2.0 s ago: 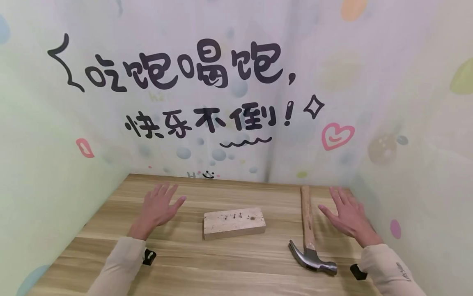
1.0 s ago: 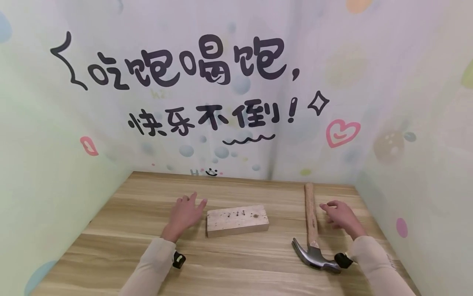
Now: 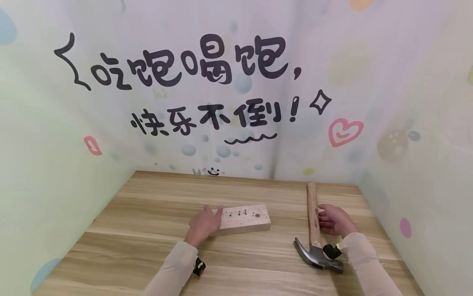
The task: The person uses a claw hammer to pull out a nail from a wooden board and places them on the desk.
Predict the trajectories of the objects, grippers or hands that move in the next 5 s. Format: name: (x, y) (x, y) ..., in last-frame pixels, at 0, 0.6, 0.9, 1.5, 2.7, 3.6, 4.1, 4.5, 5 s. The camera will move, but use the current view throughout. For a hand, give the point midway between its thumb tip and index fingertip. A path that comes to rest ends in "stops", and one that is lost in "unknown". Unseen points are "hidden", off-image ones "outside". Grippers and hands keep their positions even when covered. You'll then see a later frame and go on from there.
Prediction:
claw hammer with wooden handle: (315, 236) (315, 236) (314, 235) (317, 233) (328, 228) (319, 225) (303, 222) (286, 222) (274, 224)
wooden board: (239, 220) (240, 220) (240, 220) (240, 221) (248, 227) (256, 236) (258, 242) (258, 245) (258, 246)
left hand: (212, 207) (215, 208) (216, 208) (217, 207) (228, 205) (242, 205) (248, 209) (250, 209) (252, 210)
right hand: (317, 211) (314, 210) (311, 216) (312, 214) (323, 199) (314, 207) (294, 200) (271, 198) (255, 200)

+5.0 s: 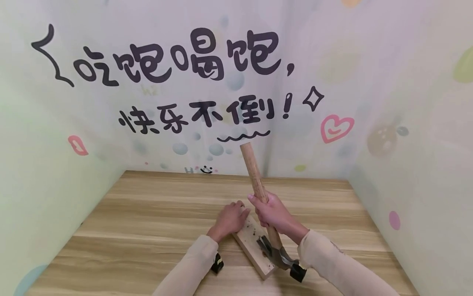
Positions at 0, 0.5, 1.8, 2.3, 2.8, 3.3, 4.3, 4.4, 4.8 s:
claw hammer with wooden handle: (269, 222) (266, 220) (270, 220) (277, 221) (286, 231) (294, 227) (295, 218) (295, 217) (295, 212)
small metal nail: (259, 241) (259, 241) (259, 241) (263, 240) (265, 241) (268, 239) (269, 233) (269, 233) (270, 229)
right hand: (249, 199) (249, 194) (254, 200) (265, 206) (274, 224) (285, 219) (285, 208) (285, 207) (285, 201)

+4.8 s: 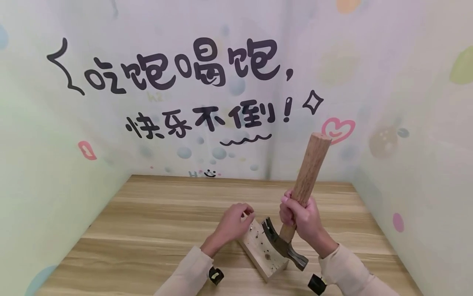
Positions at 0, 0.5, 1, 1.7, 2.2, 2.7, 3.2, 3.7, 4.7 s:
claw hammer with wooden handle: (294, 211) (293, 210) (291, 213) (288, 216) (285, 219) (281, 220) (279, 220) stops
small metal nail: (270, 229) (267, 227) (264, 230) (257, 230) (246, 225) (232, 226) (220, 231) (215, 235) hidden
left hand: (254, 214) (264, 230) (262, 237) (259, 232) (247, 226) (232, 229) (221, 234) (215, 237) (211, 238)
right hand: (285, 201) (284, 197) (282, 200) (278, 204) (274, 206) (269, 208) stops

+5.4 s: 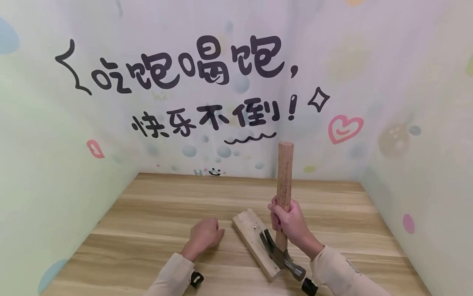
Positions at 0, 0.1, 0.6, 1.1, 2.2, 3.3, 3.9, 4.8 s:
claw hammer with wooden handle: (282, 220) (283, 220) (283, 220) (283, 220) (266, 219) (264, 216) (265, 215) (280, 218)
left hand: (220, 231) (223, 226) (240, 208) (247, 209) stops
right hand: (270, 208) (270, 208) (271, 210) (271, 209) (248, 203) (247, 199) (248, 201) (267, 207)

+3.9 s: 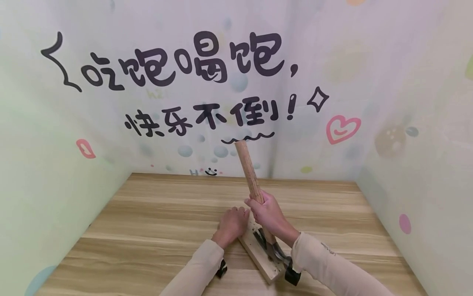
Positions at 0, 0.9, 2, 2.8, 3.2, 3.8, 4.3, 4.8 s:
claw hammer with wooden handle: (265, 217) (280, 221) (286, 226) (291, 225) (292, 222) (290, 218) (292, 216) (292, 214)
small metal nail: (261, 238) (265, 238) (266, 239) (267, 239) (268, 237) (266, 234) (266, 232) (265, 230)
left hand: (244, 214) (246, 212) (245, 213) (245, 213) (244, 212) (239, 212) (244, 219) (251, 225)
right hand: (246, 202) (267, 209) (275, 219) (279, 217) (282, 214) (281, 209) (282, 207) (283, 204)

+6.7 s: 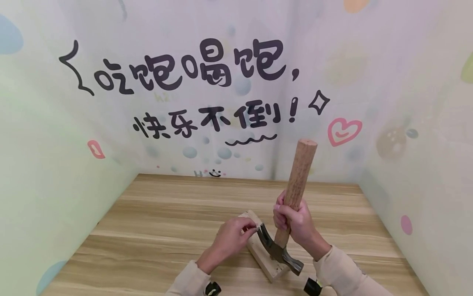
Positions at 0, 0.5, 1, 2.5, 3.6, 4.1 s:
claw hammer with wooden handle: (287, 218) (283, 219) (283, 220) (283, 222) (282, 221) (277, 219)
small metal nail: (257, 227) (239, 224) (221, 227) (210, 237) hidden hidden
left hand: (257, 229) (239, 226) (221, 230) (210, 234) (221, 223) (242, 212)
right hand: (277, 208) (274, 209) (273, 210) (273, 213) (271, 213) (264, 211)

